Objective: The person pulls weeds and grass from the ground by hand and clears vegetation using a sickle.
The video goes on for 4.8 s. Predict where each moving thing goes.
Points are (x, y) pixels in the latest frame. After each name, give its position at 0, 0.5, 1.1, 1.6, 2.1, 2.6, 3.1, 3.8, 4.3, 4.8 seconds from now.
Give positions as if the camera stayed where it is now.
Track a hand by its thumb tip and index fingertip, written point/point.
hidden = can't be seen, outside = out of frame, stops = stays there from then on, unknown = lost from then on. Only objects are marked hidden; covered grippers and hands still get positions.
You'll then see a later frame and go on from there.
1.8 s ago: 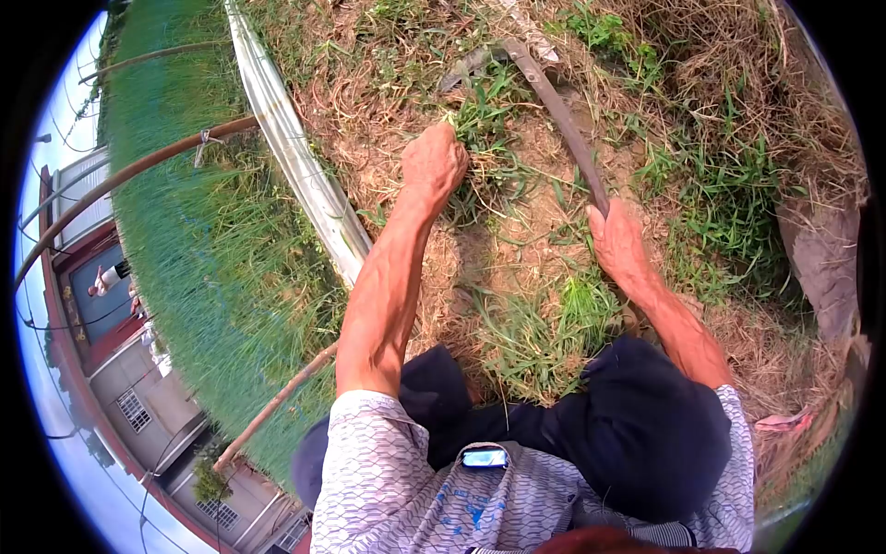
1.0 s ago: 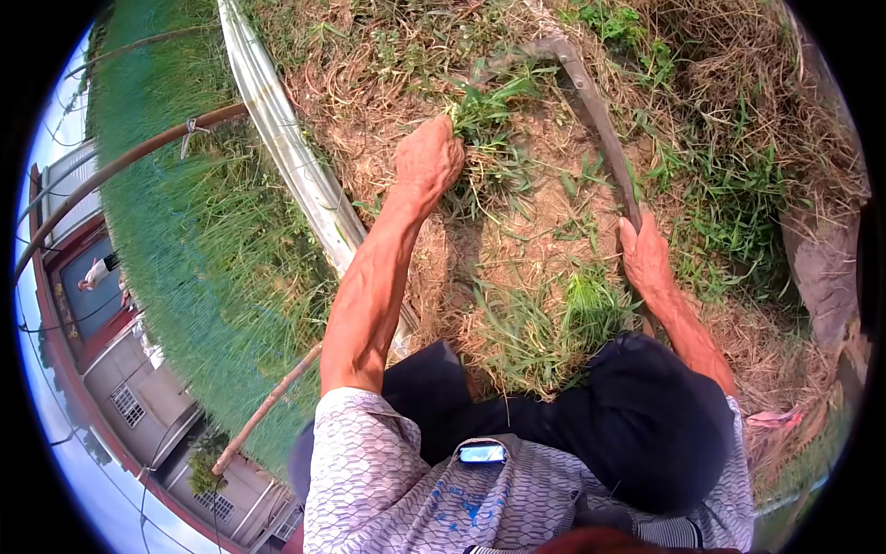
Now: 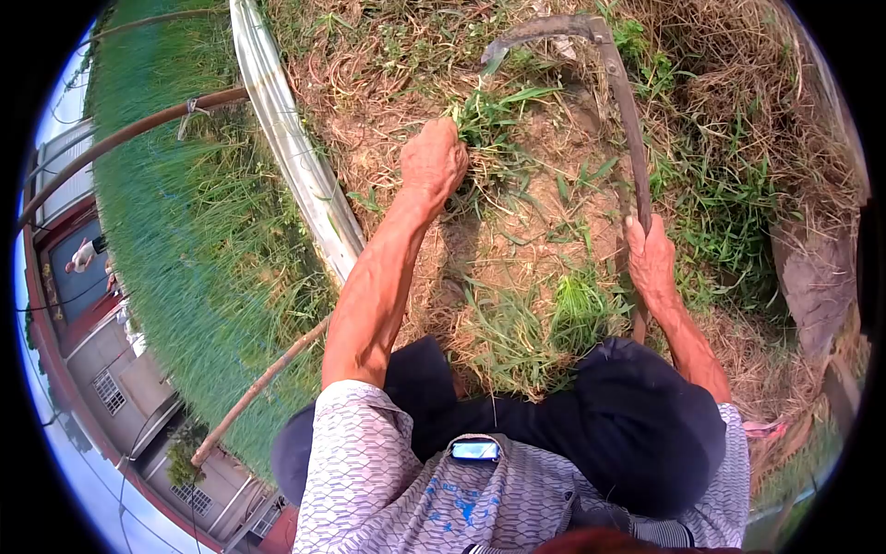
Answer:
sickle with wooden handle: (633, 127) (629, 112) (607, 170) (629, 222) (639, 212) (668, 197) (625, 194) (621, 147) (551, 141) (618, 166)
bunch of green weeds: (490, 122) (525, 205) (513, 205) (530, 229) (515, 165) (504, 160) (496, 161) (498, 206) (471, 181) (551, 295)
left hand: (453, 143)/(448, 145) (483, 219)/(480, 212) (462, 220)/(458, 209) (479, 255)/(476, 243) (481, 192)/(499, 143) (473, 142)/(477, 135) (457, 151)/(462, 144) (475, 217)/(479, 181) (436, 196)/(419, 181) (486, 318)/(523, 281)
right hand: (631, 222)/(638, 226) (619, 204)/(629, 208) (622, 251)/(633, 247) (645, 302)/(653, 299) (645, 299)/(656, 299) (650, 292)/(654, 293) (636, 285)/(644, 278) (626, 246)/(632, 247) (586, 234)/(598, 229) (642, 266)/(650, 258)

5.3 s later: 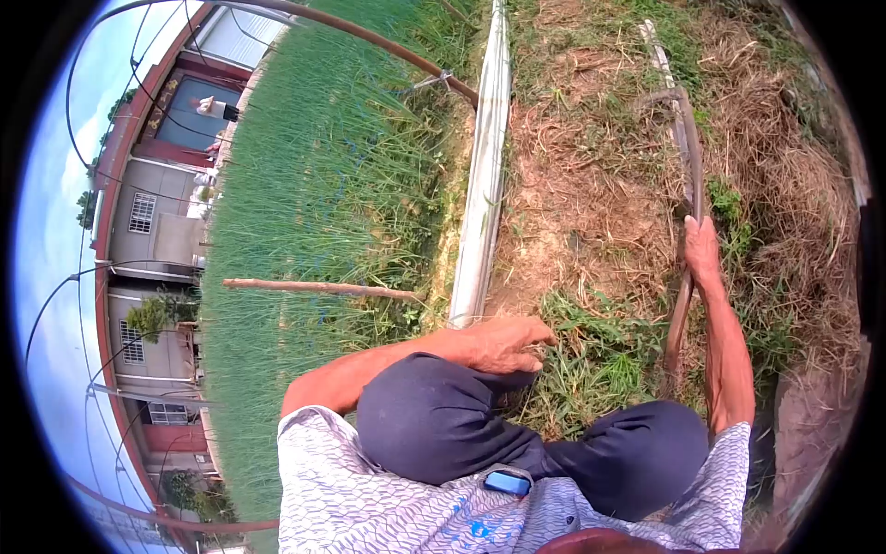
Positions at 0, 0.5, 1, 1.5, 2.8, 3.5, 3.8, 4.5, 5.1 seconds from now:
sickle with wooden handle: (695, 166) (698, 301) (731, 235) (719, 266) (690, 160) (713, 147) (712, 165) (631, 155) (596, 161)
bunch of green weeds: (581, 346) (605, 349) stops
clump of dry grass: hidden hidden (601, 143) (614, 132) (637, 108) (635, 109) (606, 125) (561, 146) (546, 174)
left hand: (536, 363)/(546, 339) (591, 339)/(611, 319) (602, 207)/(603, 151) (626, 158)/(621, 149) (631, 109)/(617, 117) (628, 111)/(617, 116) (610, 144)/(597, 144) (543, 145)/(532, 136) (522, 174)/(521, 154)
right hand: (691, 216)/(693, 227) (689, 383)/(693, 388) (715, 316)/(721, 325) (695, 340)/(702, 350) (667, 212)/(676, 223) (678, 204)/(684, 210) (677, 220)/(684, 225) (624, 218)/(636, 217) (603, 216)/(612, 219)

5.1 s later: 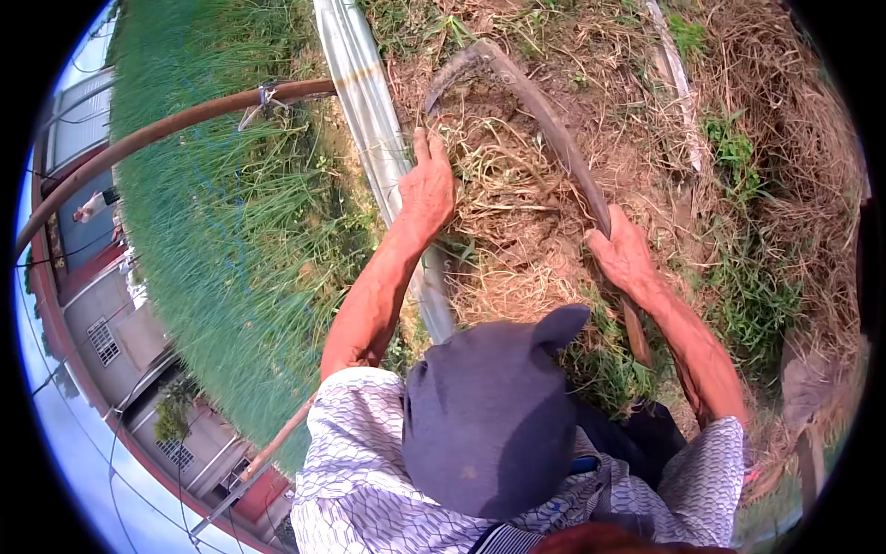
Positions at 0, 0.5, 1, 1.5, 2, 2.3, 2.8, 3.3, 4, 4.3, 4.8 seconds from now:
sickle with wooden handle: (559, 136) (568, 146) (568, 125) (577, 118) (647, 38) outside (676, 16) (717, 207) (693, 212) stops
clump of dry grass: (487, 173) (479, 175) (490, 192) (471, 138) (526, 196) (495, 86) (519, 88) (551, 165) (595, 69) (591, 60) (583, 64)
left hand: (451, 180)/(437, 149) (430, 171)/(424, 172) (447, 199)/(443, 185) (435, 108)/(405, 98) (496, 182)/(488, 164) (447, 67)/(441, 45) (526, 24)/outside (528, 157)/(537, 141) outside outside outside
right hand: (595, 234)/(605, 225) (601, 243)/(610, 237) (599, 228)/(611, 221) (604, 213)/(620, 215) (660, 146)/(670, 155) (596, 50)/(614, 66) (684, 118)/(697, 120) (712, 309)/(718, 308) (680, 310)/(685, 312) (683, 309)/(689, 308) (692, 312)/(696, 303)

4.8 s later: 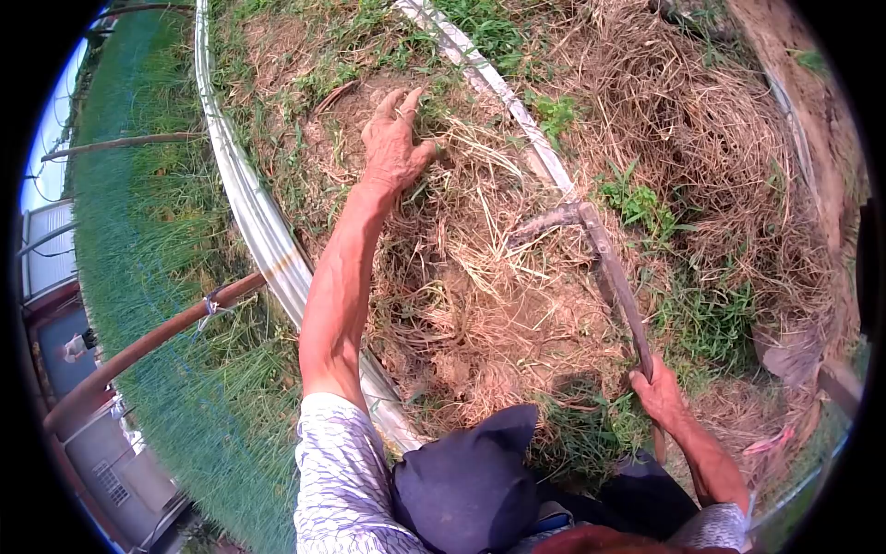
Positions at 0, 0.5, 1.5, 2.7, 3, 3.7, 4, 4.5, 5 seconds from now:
sickle with wooden handle: (619, 281) (617, 286) (615, 156) (636, 265) (618, 181) (605, 247) (620, 242) (684, 278) (681, 301)
clump of dry grass: (464, 201) (486, 214) (477, 215) (486, 258) (459, 271) (461, 314) (391, 260) (382, 253) (394, 219)
left hand: (433, 126)/(412, 101) (474, 185)/(462, 176) (454, 177)/(460, 164) (452, 238)/(454, 223) (385, 188)/(356, 180) (459, 321)/(479, 306) (375, 251)/(330, 218) (355, 273)/(322, 240) (375, 268)/(341, 219)
right hand: (636, 376)/(640, 364) (635, 377)/(641, 366) (615, 273)/(625, 270) (648, 356)/(658, 354) (634, 289)/(649, 285) (629, 345)/(641, 339) (628, 343)/(639, 340) (675, 381)/(683, 381) (677, 410)/(688, 410)

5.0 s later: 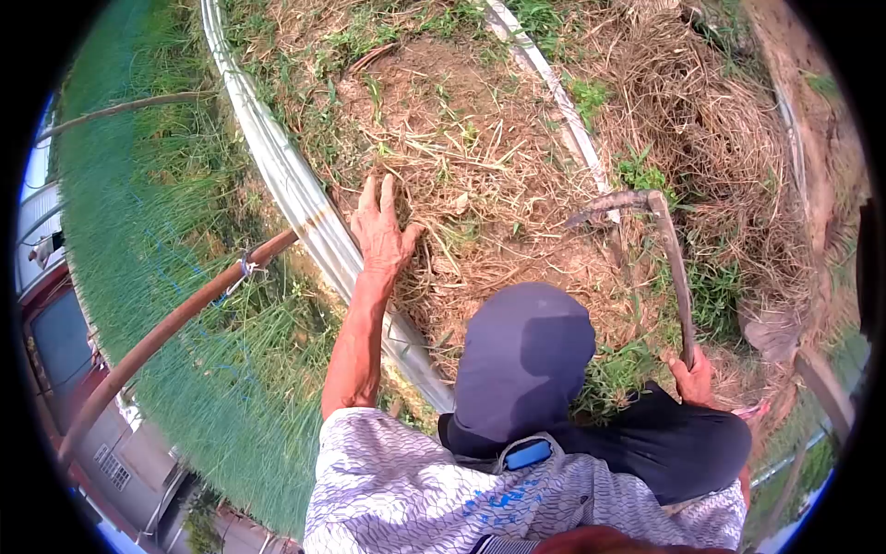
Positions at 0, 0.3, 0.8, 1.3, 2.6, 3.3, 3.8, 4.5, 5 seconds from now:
sickle with wooden handle: (678, 270) (703, 248) (541, 118) (520, 192) (467, 140) stops
handful of weeds and dry stalks: hidden hidden hidden hidden (406, 74) (396, 52) outside (432, 13) (392, 83)
left hand: (417, 225)/(388, 178) (426, 220)/(394, 178) (416, 241)/(386, 199) (127, 343)/(125, 337) (130, 329)/(145, 333) (127, 328)/(146, 333) (130, 332)/(150, 335) (131, 334)/(149, 336) (128, 329)/(147, 329)
right hand: (673, 362)/(682, 363) (707, 364)/(718, 362) (634, 198)/(651, 160) (573, 170)/(574, 140) (426, 69)/(436, 61) (424, 59)/(422, 51) outside (456, 25)/(445, 0) (415, 71)/(398, 66)

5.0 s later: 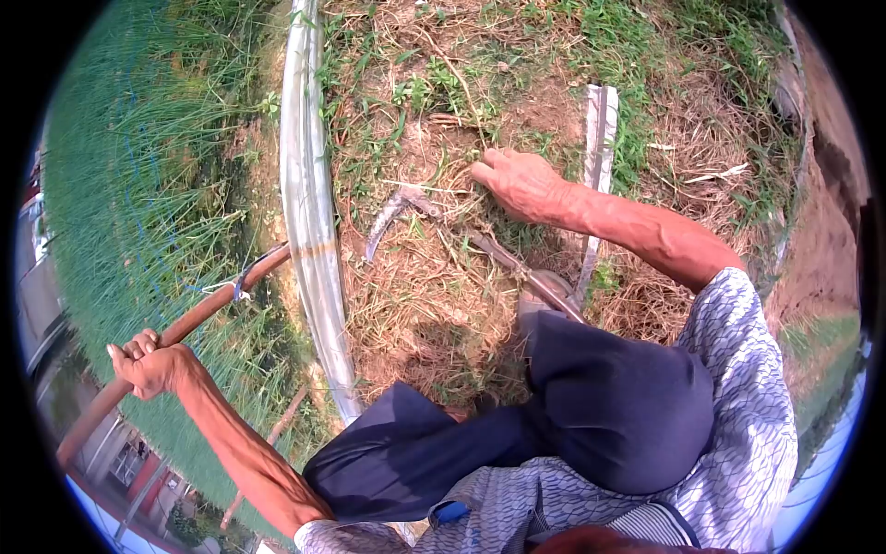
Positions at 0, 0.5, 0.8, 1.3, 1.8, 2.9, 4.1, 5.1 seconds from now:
handful of weeds and dry stalks: (468, 187) (459, 290) (422, 137) (345, 108) (365, 155) (332, 57) (372, 43) (495, 187)
right hand: (496, 191)/(485, 174) (490, 305)/(478, 285) (452, 139)/(441, 128) (362, 122)/(344, 107) (378, 160)/(365, 150) (339, 81)/(333, 54) (351, 34)/(360, 21) (535, 218)/(538, 201)

